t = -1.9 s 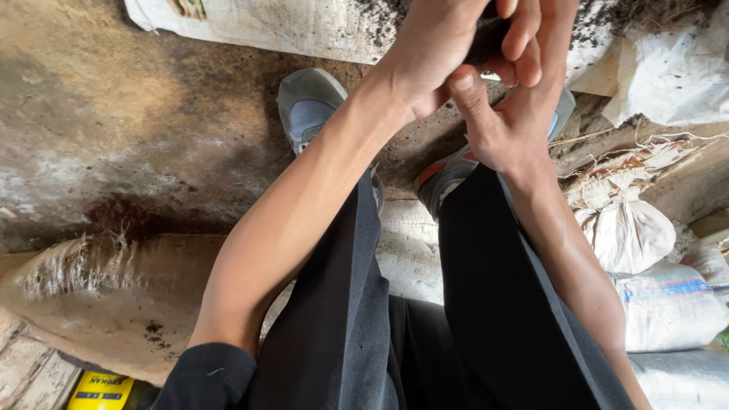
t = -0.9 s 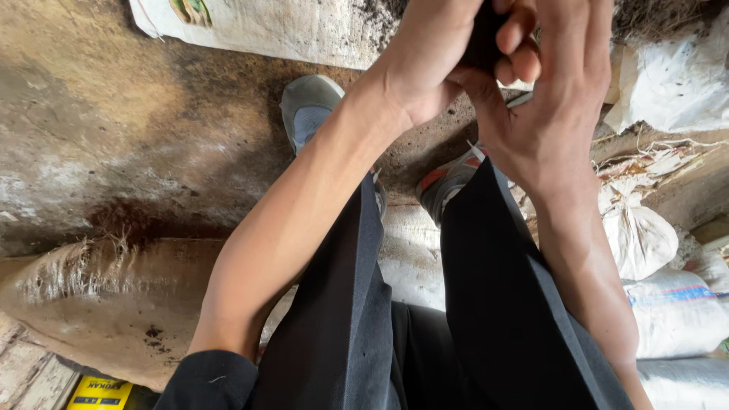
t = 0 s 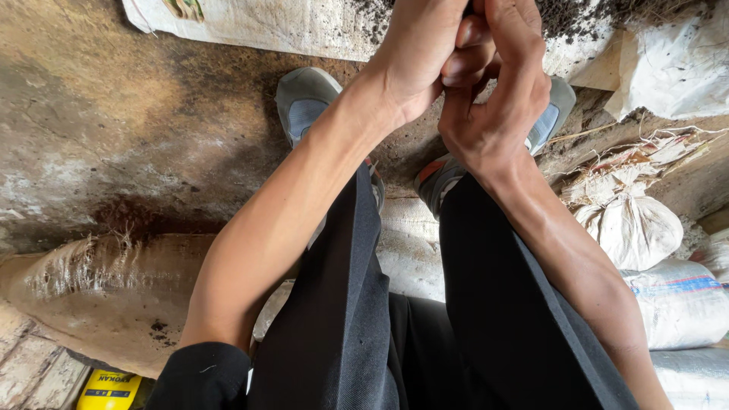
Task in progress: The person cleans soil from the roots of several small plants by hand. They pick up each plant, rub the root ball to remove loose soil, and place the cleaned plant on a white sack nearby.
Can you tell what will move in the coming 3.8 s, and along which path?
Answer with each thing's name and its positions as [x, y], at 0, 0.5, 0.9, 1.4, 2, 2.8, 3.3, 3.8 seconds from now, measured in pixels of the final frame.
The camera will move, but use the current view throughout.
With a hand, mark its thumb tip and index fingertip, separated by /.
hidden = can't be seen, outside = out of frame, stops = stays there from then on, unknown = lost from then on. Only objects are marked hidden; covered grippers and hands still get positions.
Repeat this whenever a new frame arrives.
small green plant with dark soil root ball: [469, 10] [450, 24] [476, 19] [471, 43] [462, 25] [486, 42] [500, 52] [515, 29]
left hand: outside/[465, 31] outside/[468, 18] outside/[484, 32] outside/[484, 25] outside/[471, 28] [522, 9]/[524, 19] [498, 21]/[522, 22] [491, 13]/[487, 49]
right hand: [478, 51]/[502, 3] [437, 57]/outside [446, 77]/outside [442, 78]/outside [446, 71]/[500, 6] [454, 38]/outside [476, 56]/[459, 33] [498, 18]/[471, 23]

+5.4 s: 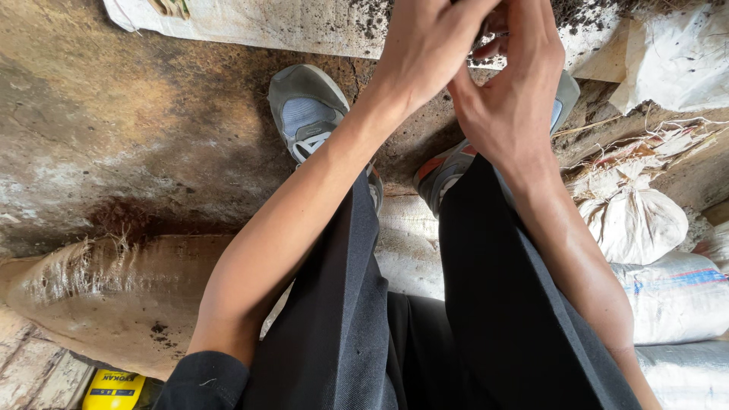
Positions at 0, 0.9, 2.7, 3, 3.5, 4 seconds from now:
left hand: outside/[490, 9] outside/[448, 9] unknown
right hand: [451, 34]/[476, 3] [466, 23]/outside [485, 23]/[495, 18] [482, 29]/[494, 25] [490, 32]/[498, 18] [490, 30]/[496, 22]

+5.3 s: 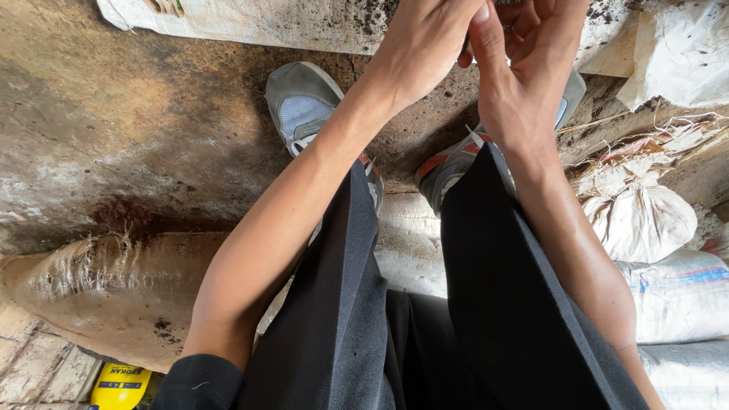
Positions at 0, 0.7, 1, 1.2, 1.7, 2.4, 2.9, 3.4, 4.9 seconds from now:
left hand: outside/[483, 24] outside/[481, 34] outside/[482, 36] outside/[479, 35] outside/[477, 36] outside/[474, 38] stops
right hand: [487, 20]/outside [491, 20]/[472, 2] [493, 16]/[471, 8] [485, 16]/[465, 6] [481, 18]/[463, 7] [478, 19]/[459, 7] [477, 20]/[458, 9] [474, 19]/[456, 6] [469, 22]/[452, 13]

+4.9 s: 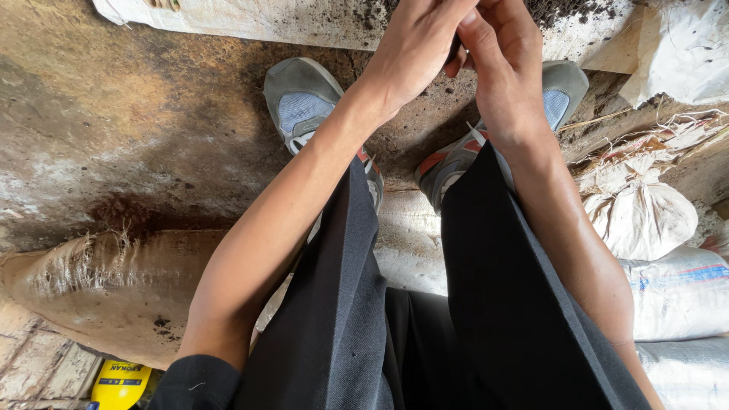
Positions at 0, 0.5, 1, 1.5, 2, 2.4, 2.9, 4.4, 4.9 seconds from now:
small green plant with dark soil root ball: [454, 47] [454, 47] [459, 47] [458, 48] [456, 47] [454, 47] [453, 51] [449, 51] [479, 20]
left hand: outside/[469, 35] outside/[474, 28] outside/[481, 26] outside/[482, 22] outside/[484, 12] outside/[483, 7] outside/[487, 3] outside/[483, 3] outside/[493, 12]
right hand: [469, 16]/[452, 7] [470, 15]/[452, 7] [474, 15]/[457, 6] [473, 15]/[456, 6] [470, 14]/[457, 5] [468, 17]/outside [467, 19]/outside [460, 20]/outside [475, 29]/[457, 15]

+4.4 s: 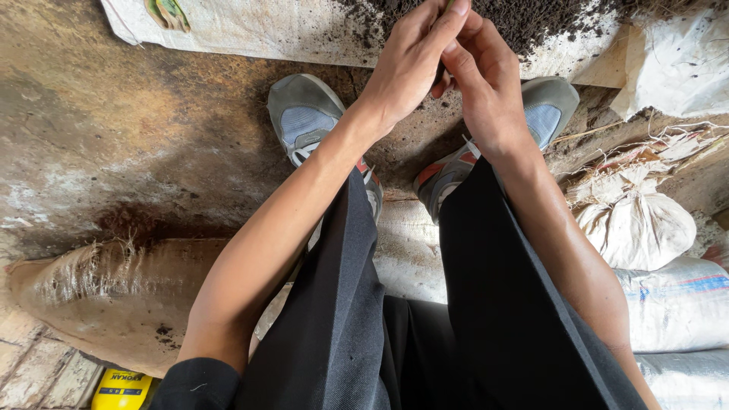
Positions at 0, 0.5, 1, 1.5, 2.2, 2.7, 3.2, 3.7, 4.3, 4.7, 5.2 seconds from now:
small green plant with dark soil root ball: [441, 68] [468, 40] [462, 50] [450, 46] [450, 54] [463, 53] [439, 52] [439, 48] [440, 61] [443, 58] [477, 79]
left hand: [452, 14]/[472, 24] [463, 11]/[481, 32] [462, 5]/[469, 48] [451, 0]/[458, 42] outside/[466, 44] [475, 19]/[481, 39] [455, 12]/[461, 48] [458, 10]/[462, 47] [459, 5]/[447, 49] [460, 7]/[451, 53] [496, 38]/[508, 58]
right hand: [450, 40]/[437, 18] [464, 49]/[448, 35] [478, 47]/[455, 52] [467, 39]/[440, 38] [484, 30]/[439, 40] [506, 23]/[451, 34] [470, 47]/[439, 42] [468, 44]/[442, 45] [450, 58]/[443, 60] [473, 43]/[442, 51] [539, 82]/[467, 49]

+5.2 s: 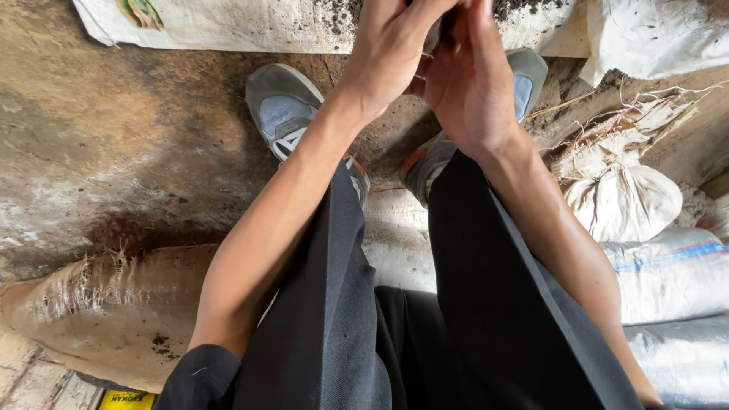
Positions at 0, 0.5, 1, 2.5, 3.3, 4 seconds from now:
small green plant with dark soil root ball: [437, 30] [438, 36] [431, 21] [454, 24] [444, 20] outside
left hand: outside/[465, 8] outside/[472, 14] outside outside/[448, 2] outside/[430, 7] outside
right hand: [493, 20]/[427, 6] [469, 25]/[433, 16] outside [417, 23]/[416, 14] [406, 22]/[404, 7] [433, 10]/outside

